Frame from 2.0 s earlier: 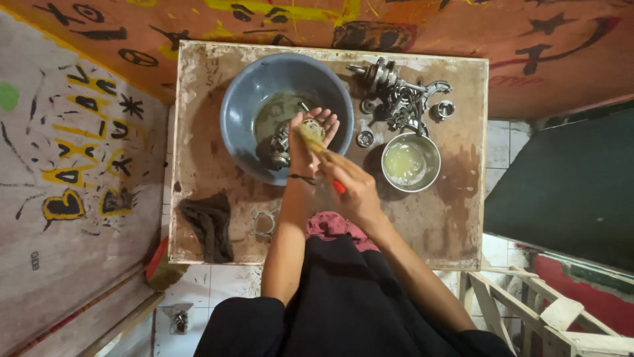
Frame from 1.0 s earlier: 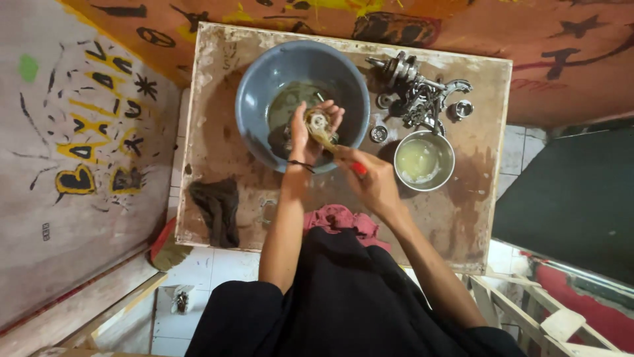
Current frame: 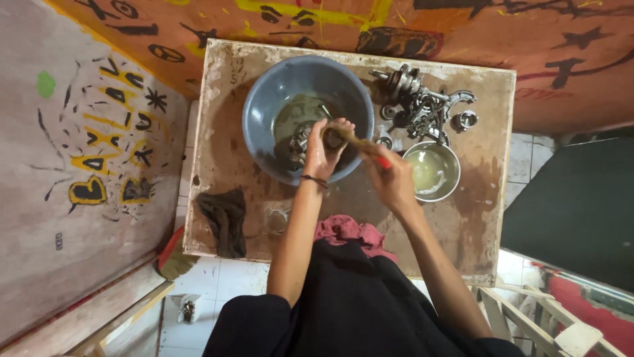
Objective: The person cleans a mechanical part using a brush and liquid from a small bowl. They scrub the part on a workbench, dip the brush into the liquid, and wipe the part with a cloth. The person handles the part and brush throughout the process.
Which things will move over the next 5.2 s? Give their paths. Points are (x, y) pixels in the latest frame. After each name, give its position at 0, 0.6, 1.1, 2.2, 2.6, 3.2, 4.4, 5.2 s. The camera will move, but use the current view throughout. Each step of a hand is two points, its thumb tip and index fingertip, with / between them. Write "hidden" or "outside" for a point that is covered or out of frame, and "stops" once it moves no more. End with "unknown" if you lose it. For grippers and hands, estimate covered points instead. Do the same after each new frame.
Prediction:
paintbrush with red-tipped wooden handle: (361, 145) (363, 161) (380, 151) (364, 169) (367, 160) (361, 167) (381, 158) (400, 184)
small round metal gear: (334, 137) (337, 139) (339, 140) (338, 139) (347, 126) (347, 132) (347, 133) (373, 149)
left hand: (323, 120)/(340, 121) (329, 122)/(348, 126) (333, 124)/(354, 128) (328, 126)/(347, 124) (336, 121)/(342, 121) (329, 126)/(347, 113) (322, 118)/(352, 116) (375, 134)/(374, 141)
right hand: (367, 157)/(367, 145) (363, 177)/(361, 163) (379, 165)/(379, 155) (367, 183)/(365, 169) (370, 176)/(373, 165) (361, 182)/(364, 173) (376, 175)/(373, 162) (406, 196)/(406, 186)

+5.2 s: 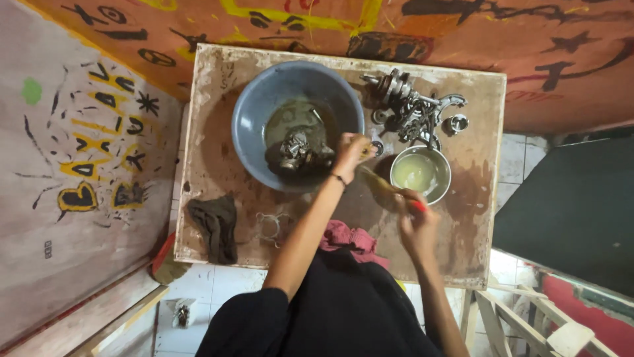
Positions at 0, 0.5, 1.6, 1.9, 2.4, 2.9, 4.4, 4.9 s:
paintbrush with red-tipped wooden handle: (392, 189) (447, 229) (433, 217) (432, 215) (428, 215) (438, 207) (343, 148) (311, 160)
small round metal gear: (366, 152) (411, 136) (407, 146) stops
metal carburetor: (302, 151) (302, 151) (299, 141) (295, 141) (291, 144) (308, 129) (292, 142) (301, 130)
left hand: (368, 138)/(367, 144) (416, 147)/(400, 128) (302, 156)/(288, 134) (297, 149)/(278, 129) (298, 149)/(277, 132) (313, 103)/(288, 85) (286, 114)/(279, 120) (274, 117)/(275, 120)
right hand: (399, 201)/(399, 192) (457, 229)/(456, 227) (444, 216)/(443, 213) (441, 215)/(442, 211) (437, 215)/(438, 212) (448, 205)/(449, 202) (355, 148)/(355, 142) (311, 179)/(313, 172)

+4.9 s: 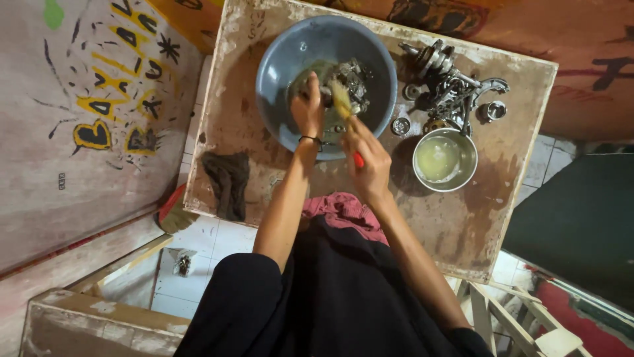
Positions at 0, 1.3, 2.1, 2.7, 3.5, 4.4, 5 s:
paintbrush with red-tipped wooden handle: (348, 121) (399, 115) (473, 183) (421, 199) (450, 172) (443, 156) (446, 175)
metal carburetor: (342, 87) (360, 116) (407, 141) (390, 179) (386, 174) stops
left hand: (312, 74)/(311, 78) (358, 118)/(355, 100) (398, 151)/(400, 128) (389, 188)/(389, 171) (386, 185)/(384, 165) stops
right hand: (344, 142)/(348, 134) (413, 113)/(408, 113) (495, 193)/(487, 187) (429, 200)/(427, 196) (463, 173)/(454, 169) (426, 160)/(428, 142) (446, 179)/(457, 174)

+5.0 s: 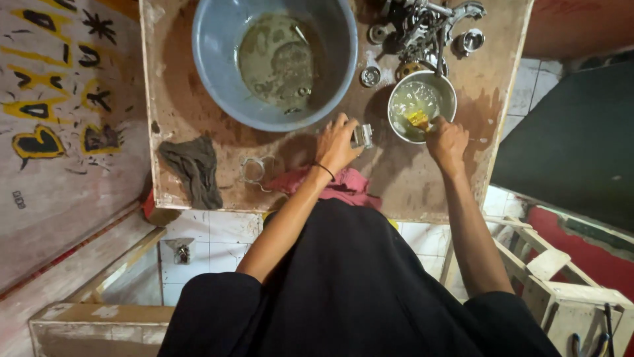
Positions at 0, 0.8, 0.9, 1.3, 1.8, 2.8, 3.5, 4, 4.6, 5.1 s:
paintbrush with red-tipped wooden handle: (426, 124) (437, 114) (439, 113) (453, 114) (394, 142) (389, 142) (398, 153) (393, 152) (388, 148) (386, 130)
metal carburetor: (360, 136) (362, 131) (362, 131) (361, 130) (364, 134) (366, 125) (367, 132) (365, 130) (359, 128) (357, 135)
left hand: (359, 149)/(356, 125) (358, 143)/(356, 119) (358, 142)/(355, 119) (358, 140)/(358, 116) (359, 137)/(371, 118) (365, 139)/(366, 113) (364, 136)/(367, 114) (368, 137)/(372, 104) (370, 133)/(358, 101) (354, 153)/(359, 123)
right hand: (426, 129)/(438, 121) (441, 109)/(442, 107) (439, 111)/(440, 111) (460, 113)/(459, 110) (390, 141)/(389, 136) (388, 149)/(389, 144) (397, 152)/(396, 150) (391, 153)/(389, 150) (393, 147)/(391, 146) (390, 129)/(388, 128)

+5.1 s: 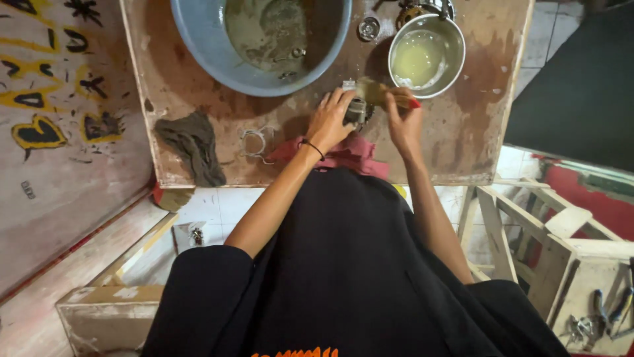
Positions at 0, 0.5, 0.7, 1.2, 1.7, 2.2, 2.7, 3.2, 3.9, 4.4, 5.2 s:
paintbrush with red-tipped wooden handle: (387, 97) (417, 122) (393, 133) (419, 117) (395, 127) (421, 124) (410, 125) (420, 113) (367, 147) (373, 140) (373, 130)
metal carburetor: (356, 106) (359, 103) (359, 105) (367, 102) (371, 92) (373, 94) (369, 89) (368, 91) (369, 102) (372, 99) (372, 93)
left hand: (354, 126)/(356, 93) (358, 124)/(354, 91) (360, 125)/(365, 95) (369, 122)/(373, 93) (367, 107)/(369, 84) (383, 91)/(382, 77) (369, 110)/(384, 86) (379, 109)/(381, 90) (374, 90)/(347, 79) (379, 86)/(346, 68) (371, 80)/(341, 67)
right hand: (391, 95)/(389, 95) (418, 122)/(415, 118) (397, 134)/(395, 130) (415, 125)/(417, 118) (396, 137)/(397, 132) (431, 125)/(429, 121) (420, 125)/(417, 122) (423, 114)/(422, 110) (362, 152)/(360, 140) (369, 146)/(370, 136) (373, 143)/(374, 132)

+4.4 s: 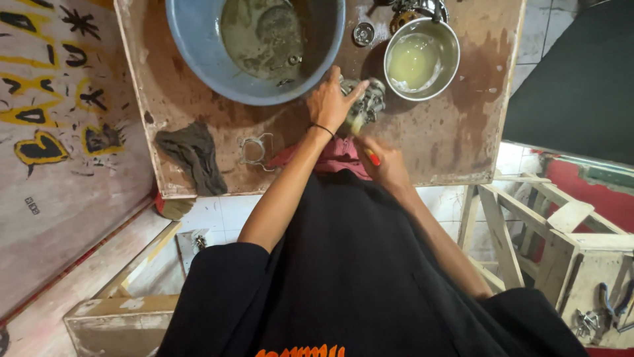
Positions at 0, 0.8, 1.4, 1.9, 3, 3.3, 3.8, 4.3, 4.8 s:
paintbrush with red-tipped wooden handle: (365, 142) (365, 132) (377, 146) (430, 113) (418, 133) (407, 120) (396, 122) (401, 118) (405, 116)
metal carburetor: (363, 100) (362, 94) (361, 97) (359, 110) (353, 132) (348, 112) (352, 100) stops
left hand: (368, 87)/(335, 71) (360, 81)/(330, 70) (358, 89)/(330, 73) (357, 110)/(337, 97) (343, 146)/(333, 131) (350, 131)/(340, 111) (349, 119)/(338, 90) (343, 131)/(340, 110) (344, 129)/(345, 113)
right hand: (362, 148)/(361, 138) (366, 145)/(366, 133) (377, 151)/(377, 141) (435, 111)/(435, 109) (421, 130)/(419, 128) (417, 117)/(412, 116) (399, 121)/(397, 120) (405, 116)/(402, 116) (400, 118)/(400, 114)

